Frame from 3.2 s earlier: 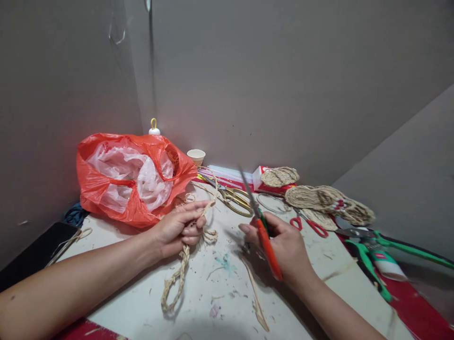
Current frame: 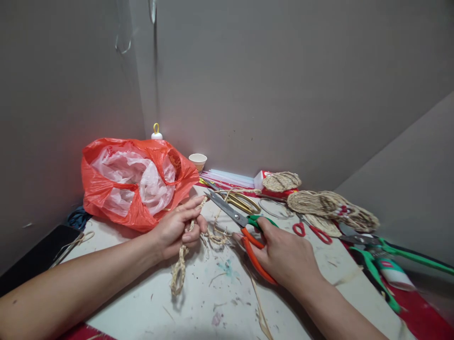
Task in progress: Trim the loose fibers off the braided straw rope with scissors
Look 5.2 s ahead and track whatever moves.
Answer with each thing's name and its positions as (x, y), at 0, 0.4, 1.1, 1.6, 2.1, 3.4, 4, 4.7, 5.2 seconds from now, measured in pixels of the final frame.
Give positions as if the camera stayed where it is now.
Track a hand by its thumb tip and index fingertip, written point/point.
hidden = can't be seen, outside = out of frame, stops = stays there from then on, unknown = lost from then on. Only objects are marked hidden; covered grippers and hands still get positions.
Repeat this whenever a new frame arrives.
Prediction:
large scissors with orange and green handles: (244, 223) (244, 225) (272, 224) (348, 206) (444, 199) (300, 207) (256, 222) (241, 228) (240, 228)
braided straw rope: (190, 230) (189, 230) (226, 235) (237, 240) (237, 219) (234, 242) (217, 229) (187, 254) (187, 254)
left hand: (201, 211)/(205, 197) (201, 211)/(206, 195) (226, 240)/(229, 252) (217, 255)/(212, 267) (203, 231)/(204, 218) (237, 259)/(226, 258) (219, 230)/(220, 235) (201, 207)/(201, 206) (203, 210)/(204, 213)
right hand: (239, 234)/(257, 233) (239, 235)/(258, 235) (240, 236)/(248, 233) (289, 211)/(300, 212) (343, 195)/(360, 201) (261, 222)/(269, 219) (242, 231)/(249, 227) (245, 239)/(252, 232) (240, 240)/(258, 237)

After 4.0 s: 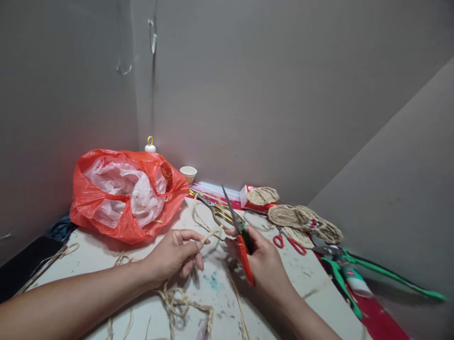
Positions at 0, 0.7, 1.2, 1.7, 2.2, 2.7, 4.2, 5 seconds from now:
large scissors with orange and green handles: (240, 234) (227, 241) (227, 240) (227, 241) (229, 240) (229, 240) (225, 243) (227, 239)
braided straw rope: (204, 241) (176, 266) (176, 266) (176, 267) (177, 264) (177, 258) (178, 252) (180, 252)
left hand: (206, 242)/(208, 246) (190, 218)/(191, 218) (192, 222)/(193, 225) (192, 223)/(194, 221) (192, 222)/(192, 217) (193, 224)/(191, 217) (190, 226)/(184, 222) (188, 227)/(187, 224)
right hand: (227, 243)/(234, 239) (231, 251)/(238, 244) (226, 252)/(242, 249) (227, 251)/(242, 251) (227, 250)/(237, 249) (228, 250)/(236, 244) (226, 253)/(243, 251) (227, 250)/(245, 248)

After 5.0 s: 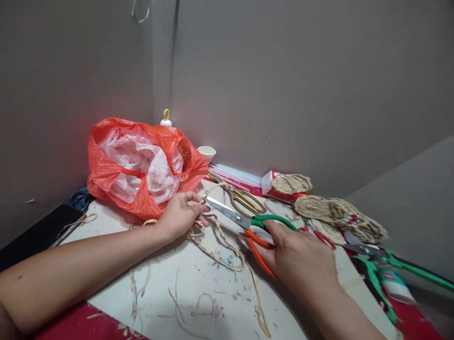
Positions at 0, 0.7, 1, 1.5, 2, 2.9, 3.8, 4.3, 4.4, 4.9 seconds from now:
large scissors with orange and green handles: (248, 224) (243, 230) (268, 221) (310, 215) (316, 220) (311, 228) (274, 236) (271, 230) (263, 230) (249, 227)
braided straw rope: (196, 232) (197, 230) (195, 234) (238, 241) (237, 237) (236, 233) (228, 249) (221, 234) (210, 234) (192, 232)
left hand: (206, 208)/(205, 205) (203, 206)/(202, 203) (210, 203)/(208, 202) (231, 245)/(238, 251) (230, 241)/(233, 251) (232, 240)/(236, 247) (225, 242)/(237, 247) (227, 220)/(227, 219) (224, 214)/(224, 212) (213, 204)/(212, 198)
right hand: (248, 235)/(267, 234) (243, 240)/(265, 245) (249, 232)/(259, 235) (264, 230)/(269, 229) (263, 226)/(276, 226) (259, 231)/(269, 231) (239, 245)/(248, 245) (250, 235)/(263, 241) (248, 238)/(264, 241) (247, 238)/(259, 232)

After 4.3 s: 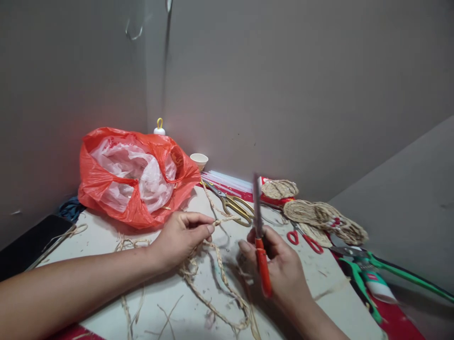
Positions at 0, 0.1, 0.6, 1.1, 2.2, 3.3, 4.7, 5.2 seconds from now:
large scissors with orange and green handles: (259, 236) (252, 236) (240, 233) (238, 232) (240, 232) (240, 230) (255, 235) (241, 236)
braided straw rope: (211, 242) (201, 242) (184, 240) (183, 233) (180, 228) (192, 220) (216, 219) (188, 238)
left hand: (217, 228)/(218, 226) (214, 221)/(214, 219) (204, 211)/(203, 206) (202, 208)/(201, 203) (197, 202)/(195, 201) (188, 211)/(198, 208) (221, 225)/(212, 228) (212, 212)/(206, 215)
right hand: (239, 242)/(253, 247) (238, 244)/(254, 247) (238, 245)/(249, 238) (235, 244)/(250, 240) (233, 244)/(245, 245) (234, 244)/(249, 243) stops

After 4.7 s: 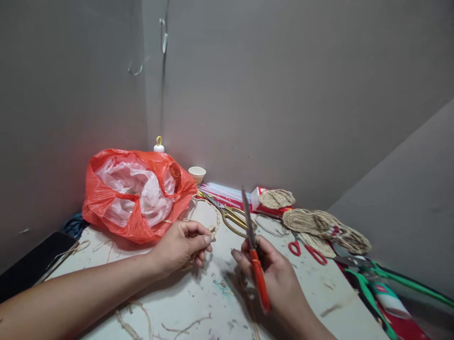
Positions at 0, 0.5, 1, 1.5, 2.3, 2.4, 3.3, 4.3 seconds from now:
large scissors with orange and green handles: (253, 246) (239, 249) (243, 240) (241, 241) (241, 241) (241, 241) (245, 240) (241, 242)
braided straw rope: (214, 231) (187, 252) (185, 247) (184, 242) (190, 227) (189, 227) (195, 219) (189, 241)
left hand: (217, 237)/(211, 241) (208, 224)/(204, 228) (204, 220)/(206, 219) (203, 225)/(201, 218) (205, 226)/(201, 218) (205, 225)/(200, 220) (203, 221)/(197, 217) (205, 222)/(203, 221)
right hand: (231, 255)/(244, 255) (234, 260)/(248, 254) (240, 252)/(256, 248) (243, 251)/(256, 244) (237, 254)/(258, 248) (238, 254)/(259, 250) (241, 252)/(259, 256) (240, 253)/(257, 256)

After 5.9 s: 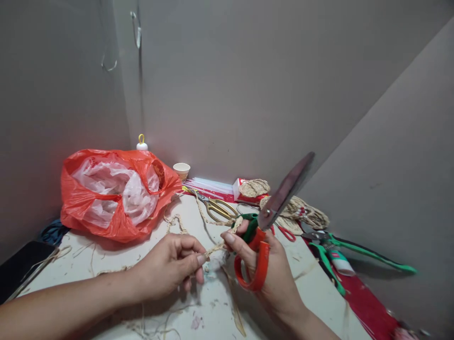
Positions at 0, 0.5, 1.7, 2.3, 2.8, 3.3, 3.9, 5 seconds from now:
large scissors with orange and green handles: (263, 223) (255, 219) (279, 221) (258, 217) (246, 226) (246, 225) (244, 228) (225, 224)
braided straw rope: (213, 250) (216, 251) (236, 260) (219, 235) (214, 240) (213, 241) (211, 239) (182, 228)
left hand: (213, 258)/(208, 269) (215, 258)/(214, 264) (231, 265)/(226, 273) (216, 240)/(214, 243) (214, 244)/(209, 247) (216, 247)/(207, 245) (215, 245)/(208, 237) (192, 207)/(185, 203)
right hand: (227, 232)/(239, 233) (226, 232)/(234, 231) (255, 254)/(248, 236) (235, 235)/(235, 232) (222, 241)/(226, 235) (219, 241)/(224, 236) (220, 237)/(226, 235) (219, 234)/(235, 233)

